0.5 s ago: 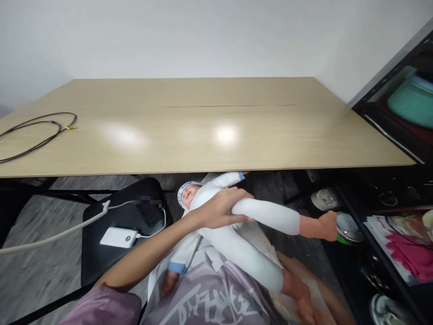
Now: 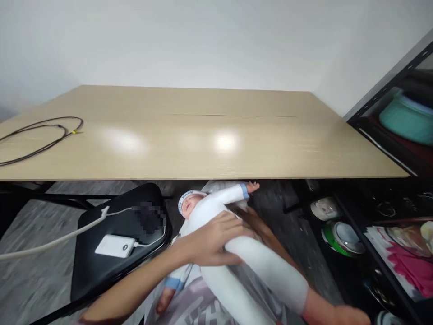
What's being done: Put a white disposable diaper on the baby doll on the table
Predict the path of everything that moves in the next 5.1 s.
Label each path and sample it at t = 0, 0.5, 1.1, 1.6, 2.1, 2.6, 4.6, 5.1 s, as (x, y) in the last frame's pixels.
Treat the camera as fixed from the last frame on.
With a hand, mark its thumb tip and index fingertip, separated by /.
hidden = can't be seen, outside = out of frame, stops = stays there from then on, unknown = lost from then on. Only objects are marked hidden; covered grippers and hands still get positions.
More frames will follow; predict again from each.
baby doll in white outfit: (220, 233) (220, 237) (222, 242) (224, 258) (237, 185) (231, 144) (213, 105) (213, 105)
white disposable diaper: hidden hidden hidden hidden (212, 218) (212, 218) (212, 218) (222, 214)
left hand: (248, 264)/(254, 242) (256, 284)/(260, 255) (209, 244)/(213, 228) (183, 266)/(183, 241) (195, 180)/(194, 157) (201, 140)/(191, 135) (195, 173)/(197, 167) (224, 205)/(217, 211)

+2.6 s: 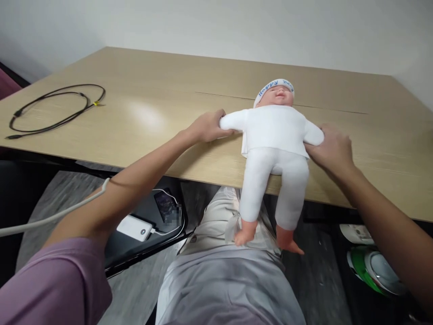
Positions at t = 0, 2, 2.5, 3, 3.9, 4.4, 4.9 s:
baby doll in white outfit: (275, 144) (262, 86) stops
white disposable diaper: (231, 226) (231, 226) (244, 221) (254, 254) (254, 199) (254, 206) (256, 209)
left hand: (237, 133)/(225, 124) (228, 179)/(230, 170) (249, 213)/(239, 217) (260, 246)/(242, 237) (249, 212)/(240, 203) (247, 216)/(244, 211) (249, 219)/(247, 214)
right hand: (302, 141)/(312, 136) (301, 169)/(313, 138) (251, 223)/(250, 221) (270, 263)/(266, 251) (282, 226)/(289, 212) (284, 169)/(288, 155) (289, 177)/(289, 165)

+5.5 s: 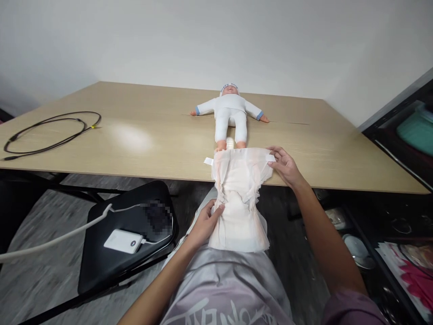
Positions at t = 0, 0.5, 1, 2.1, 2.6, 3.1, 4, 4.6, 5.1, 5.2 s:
white disposable diaper: (238, 199) (241, 198) (232, 220) (225, 213) (228, 215) (224, 215) (223, 215) (235, 223) (228, 185) (227, 185)
left hand: (225, 204)/(226, 205) (226, 206)/(226, 208) (223, 212)/(220, 216) (213, 219)/(213, 201) (221, 197)/(217, 188) (208, 190)/(208, 190) (205, 197)/(198, 196) (189, 184)/(183, 188) (203, 153)/(198, 154) (199, 154)/(195, 153)
right hand: (267, 163)/(267, 150) (265, 163)/(269, 149) (246, 176)/(247, 166) (246, 205)/(248, 205) (246, 201)/(248, 202) (248, 200)/(249, 203) (229, 198)/(234, 200) (262, 191)/(265, 188) (226, 171)/(228, 156) (224, 172)/(227, 158)

